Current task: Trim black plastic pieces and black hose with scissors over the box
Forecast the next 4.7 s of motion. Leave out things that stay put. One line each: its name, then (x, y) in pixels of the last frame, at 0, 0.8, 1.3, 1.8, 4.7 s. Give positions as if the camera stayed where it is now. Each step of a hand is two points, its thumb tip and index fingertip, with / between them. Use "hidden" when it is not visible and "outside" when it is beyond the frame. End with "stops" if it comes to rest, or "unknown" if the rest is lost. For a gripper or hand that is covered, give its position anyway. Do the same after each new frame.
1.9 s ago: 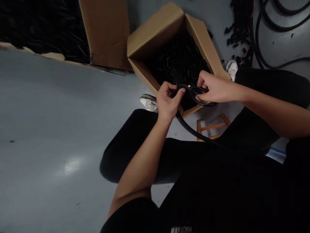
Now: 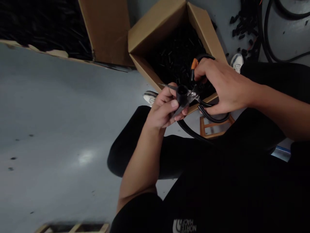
black-handled scissors: (196, 95) (196, 86) (199, 85) (203, 90) (257, 87)
long black corrugated hose: (186, 127) (186, 118) (186, 120) (192, 114) (176, 149)
left hand: (175, 91)/(173, 95) (184, 80)/(173, 81) (183, 78)/(175, 82) (174, 75)/(174, 80) (176, 121)/(170, 102)
right hand: (199, 106)/(195, 84) (197, 98)/(200, 85) (196, 94)/(203, 84) (203, 97)/(207, 88) (241, 98)/(253, 78)

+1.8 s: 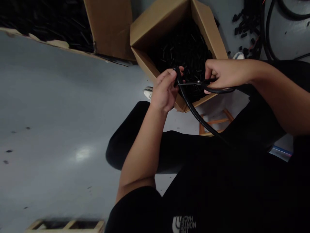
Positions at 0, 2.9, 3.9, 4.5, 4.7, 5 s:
black-handled scissors: (204, 84) (258, 81) (206, 48) (194, 64) (194, 68) (196, 77)
long black corrugated hose: (192, 109) (176, 141) (170, 93) (169, 101) (166, 101) (169, 103)
left hand: (175, 68)/(176, 73) (177, 107)/(171, 92) (152, 57)/(154, 58) (158, 49)/(169, 66) (159, 52)/(169, 67) (176, 68)/(178, 77)
right hand: (204, 92)/(208, 83) (242, 92)/(255, 72) (205, 66)/(208, 47) (195, 82)/(196, 62) (195, 83)/(197, 65) (196, 88)/(199, 75)

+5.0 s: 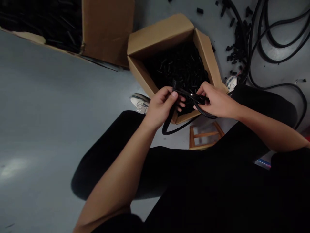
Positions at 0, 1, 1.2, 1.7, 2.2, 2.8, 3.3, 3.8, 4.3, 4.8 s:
black-handled scissors: (196, 98) (198, 106) (198, 105) (197, 105) (199, 95) (199, 82) (211, 65) (207, 69) (191, 78) (187, 76)
long black corrugated hose: (168, 122) (167, 125) (180, 107) (181, 108) (185, 120) (200, 114) (210, 99) (211, 104) (192, 111) (185, 113)
short black corrugated hose piece: hidden hidden hidden hidden hidden hidden (172, 85) (178, 77) (178, 89) (176, 93)
left hand: (181, 92)/(178, 96) (186, 105)/(183, 113) (192, 102)/(187, 105) (194, 104)/(186, 104) (187, 96)/(189, 100) (190, 82)/(195, 88) (177, 84)/(178, 85) (183, 78)/(183, 78) (187, 100)/(176, 89) (188, 106)/(172, 92)
right hand: (194, 107)/(198, 97) (199, 114)/(201, 105) (197, 113)/(200, 101) (197, 112)/(200, 103) (195, 97)/(192, 90) (195, 105)/(193, 80) (203, 88)/(204, 64) (202, 96)/(202, 68) (190, 105)/(186, 76) (187, 106)/(179, 75)

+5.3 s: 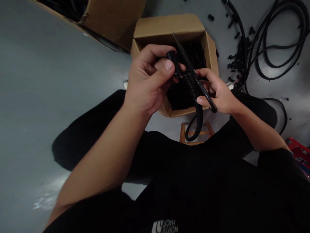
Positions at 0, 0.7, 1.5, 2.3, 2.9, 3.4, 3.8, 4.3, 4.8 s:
black-handled scissors: (195, 74) (194, 81) (210, 59) (211, 62) (216, 63) (216, 63) (217, 61) (204, 67) (203, 74)
long black corrugated hose: (199, 107) (195, 109) (204, 99) (205, 103) (204, 102) (204, 102) (204, 100) (194, 103) (192, 103)
short black corrugated hose piece: (173, 62) (177, 66) (182, 67) (196, 85) (198, 85) (199, 84) (193, 80) (190, 76) (191, 84)
left hand: (170, 70)/(167, 53) (178, 75)/(172, 63) (179, 66)/(182, 64) (199, 102)/(194, 80) (201, 101)/(192, 78) (201, 101)/(196, 77) (196, 95)/(191, 77) (195, 93)/(184, 74) (199, 96)/(186, 81)
right hand: (193, 102)/(187, 75) (190, 108)/(185, 81) (201, 77)/(197, 59) (196, 89)/(195, 63) (196, 85)/(197, 65) (198, 89)/(196, 66) (199, 87)/(201, 62) (191, 92)/(190, 72) (187, 92)/(190, 76)

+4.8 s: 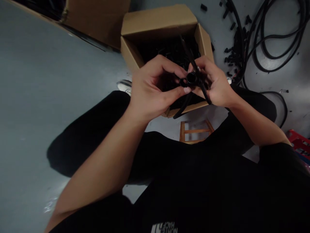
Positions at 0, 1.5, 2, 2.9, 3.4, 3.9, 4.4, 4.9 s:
black-handled scissors: (196, 70) (196, 66) (238, 66) (213, 56) (208, 57) (205, 58) (199, 69) (195, 75)
long black corrugated hose: (186, 102) (201, 108) (226, 93) (181, 92) (173, 78) (177, 92) (164, 93) (162, 109)
short black corrugated hose piece: (184, 82) (166, 56) hidden hidden hidden hidden hidden hidden
left hand: (193, 94)/(178, 78) (162, 60)/(164, 46) unknown
right hand: (180, 91)/(183, 73) (189, 88)/(177, 71) (221, 73)/(213, 60) (198, 59)/(203, 53) (193, 72)/(196, 60) (191, 68)/(194, 62) (191, 79)/(186, 67) unknown

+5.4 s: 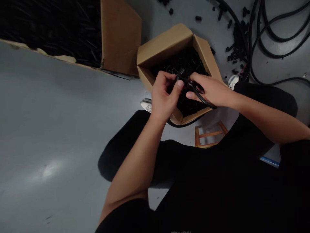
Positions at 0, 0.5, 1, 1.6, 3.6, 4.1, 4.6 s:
black-handled scissors: (193, 87) (196, 89) (195, 94) (198, 99) (253, 129) (280, 155) outside
long black corrugated hose: (171, 122) (173, 122) (167, 119) (167, 122) hidden hidden (200, 191)
left hand: (183, 78)/(173, 83) (186, 84)/(177, 87) (179, 92)/(178, 95) (182, 98)/(187, 108) unknown
right hand: (186, 96)/(188, 86) (189, 98)/(188, 86) (190, 104)/(187, 90) (194, 107)/(190, 97) (254, 125)/(249, 121) (303, 158)/(271, 146) outside

